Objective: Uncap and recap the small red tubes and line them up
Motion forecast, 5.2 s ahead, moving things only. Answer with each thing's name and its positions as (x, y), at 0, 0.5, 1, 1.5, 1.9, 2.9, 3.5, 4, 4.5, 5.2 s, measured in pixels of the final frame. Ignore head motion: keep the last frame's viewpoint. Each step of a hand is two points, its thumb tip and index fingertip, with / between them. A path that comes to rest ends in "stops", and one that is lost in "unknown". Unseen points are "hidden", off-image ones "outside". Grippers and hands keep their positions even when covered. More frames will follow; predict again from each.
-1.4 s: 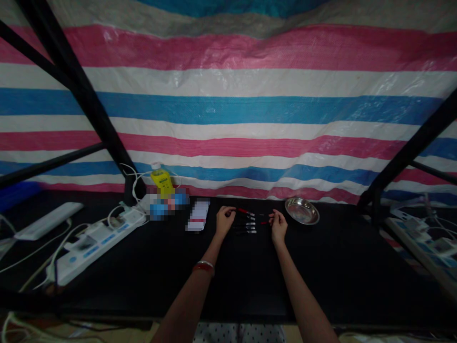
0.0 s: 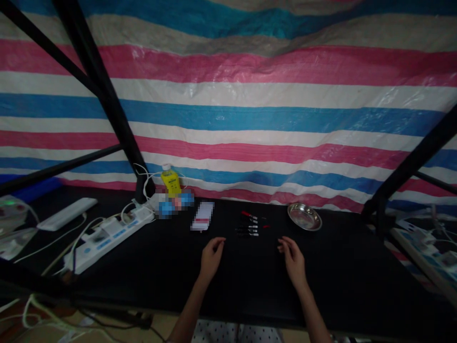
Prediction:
black marker pen with white label: (253, 227) (253, 227) (253, 227) (253, 227) (253, 227) (266, 231) (262, 242) (249, 246) (249, 247) (246, 240)
left hand: (223, 241)/(226, 239) (238, 222)/(237, 217) (250, 229)/(247, 215) (251, 228)/(248, 218) (250, 230)/(247, 219) (239, 230)/(239, 222) (233, 238)/(234, 236) (240, 246)/(240, 238) (240, 247)/(242, 245) (238, 240)/(239, 239)
right hand: (284, 242)/(282, 237) (269, 228)/(267, 222) (265, 227)/(261, 219) (262, 221)/(260, 219) (260, 229)/(258, 223) (272, 235)/(272, 232) (267, 244)/(266, 241) (257, 246)/(254, 244) (258, 248)/(255, 244) (261, 246)/(258, 241)

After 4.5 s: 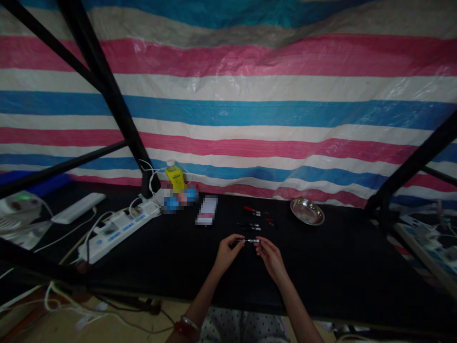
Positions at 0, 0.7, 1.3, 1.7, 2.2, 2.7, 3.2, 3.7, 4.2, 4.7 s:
black marker pen with white label: (252, 241) (249, 234) (251, 220) (252, 221) (253, 221) stops
left hand: (244, 241)/(245, 239) (242, 234)/(242, 233) (242, 222)/(240, 218) (243, 220)/(242, 216) (242, 221)/(241, 214) (243, 222)/(243, 217) (241, 221)/(241, 217) (253, 233)/(251, 216) (253, 232)/(255, 222) (249, 227)/(250, 226)
right hand: (262, 242)/(258, 238) (264, 240)/(262, 235) (272, 229)/(269, 226) (270, 230)/(263, 222) (265, 231)/(263, 221) (263, 231)/(261, 224) (262, 231)/(261, 229) (273, 228)/(273, 225) (265, 232)/(265, 228) (267, 229)/(266, 226)

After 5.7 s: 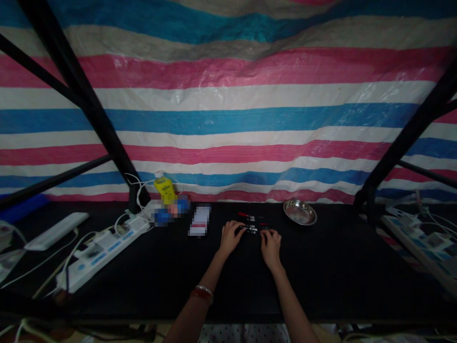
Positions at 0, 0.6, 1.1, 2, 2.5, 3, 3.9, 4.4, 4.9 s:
left hand: (244, 229)/(245, 225) (244, 231)/(242, 226) (249, 238)/(251, 235) (243, 239)/(250, 231) (241, 237)/(247, 232) (247, 237)/(246, 235) (243, 238)/(246, 233) (245, 240)/(246, 232) (247, 233)/(245, 221)
right hand: (264, 235)/(260, 233) (265, 237)/(260, 232) (256, 238)/(254, 231) (256, 237)/(252, 236) (258, 237)/(255, 234) (263, 233)/(259, 230) (267, 237)/(263, 234) (263, 238)/(266, 227) (259, 227)/(260, 216)

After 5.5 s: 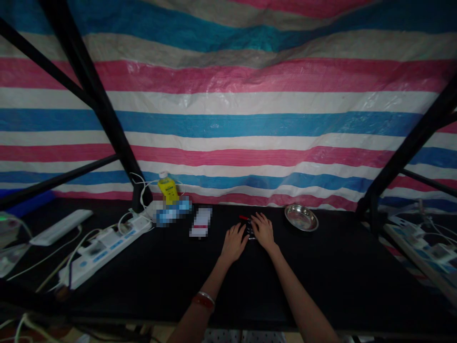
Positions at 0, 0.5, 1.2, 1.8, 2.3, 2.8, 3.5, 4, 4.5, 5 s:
left hand: (248, 236)/(246, 226) (249, 236)/(247, 226) (248, 235)/(248, 226) (250, 236)/(249, 224) (250, 237)/(250, 227) (249, 236)/(249, 225) (250, 237)/(250, 225) (251, 237)/(252, 225) (245, 237)/(243, 224) (239, 240)/(242, 229)
right hand: (253, 223)/(251, 216) (252, 225)/(245, 222) (252, 226)/(245, 221) (263, 225)/(258, 219) (259, 226)/(257, 222) (259, 224)/(258, 221) (262, 228)/(260, 224) (272, 232)/(269, 228) stops

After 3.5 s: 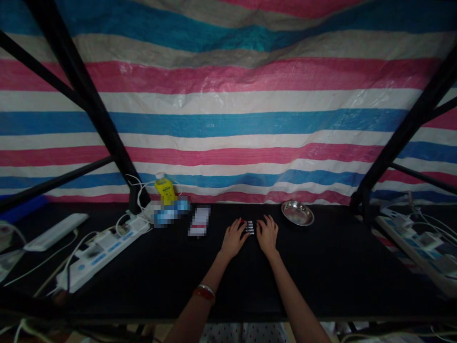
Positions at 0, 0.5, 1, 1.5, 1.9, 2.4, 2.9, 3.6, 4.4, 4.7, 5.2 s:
left hand: (248, 234)/(248, 223) (249, 234)/(249, 223) (243, 234)/(241, 222) (237, 238)/(240, 226) (236, 238)/(239, 224) (232, 221)/(228, 212) (230, 218)/(228, 211) (232, 216)/(231, 210) (231, 218)/(231, 212) (228, 221)/(232, 223) (232, 225)/(233, 225)
right hand: (260, 225)/(257, 221) (269, 229)/(267, 225) (269, 229)/(267, 226) (268, 231)/(266, 227) (268, 231)/(266, 227) (267, 231)/(265, 227) (267, 231)/(265, 227) (267, 231)/(264, 227) (271, 230)/(267, 225) (276, 230)/(274, 227) (264, 235)/(264, 231)

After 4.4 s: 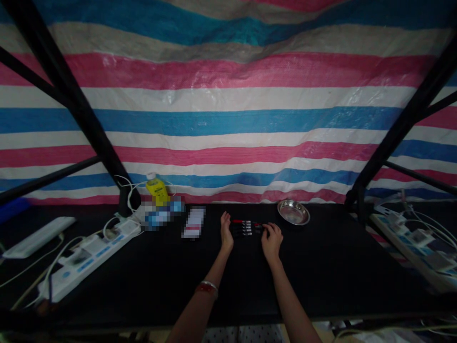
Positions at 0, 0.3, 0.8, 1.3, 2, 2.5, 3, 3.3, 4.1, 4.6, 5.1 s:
left hand: (226, 219)/(226, 212) (223, 223)/(227, 224) (227, 227)/(229, 226) (225, 227)/(228, 225) (249, 244)/(252, 235) (247, 241)/(251, 236) (244, 237)/(247, 233) (245, 238)/(248, 235) (247, 241)/(248, 241) (245, 243)/(244, 239) (245, 242)/(244, 235)
right hand: (266, 231)/(263, 226) (272, 230)/(270, 227) (259, 236)/(259, 232) (264, 236)/(261, 236) (253, 241)/(251, 239) (251, 240)/(250, 236) (249, 241)/(248, 239) (252, 240)/(251, 237) (248, 238)/(251, 230) (261, 235)/(266, 230) (261, 236)/(266, 230)

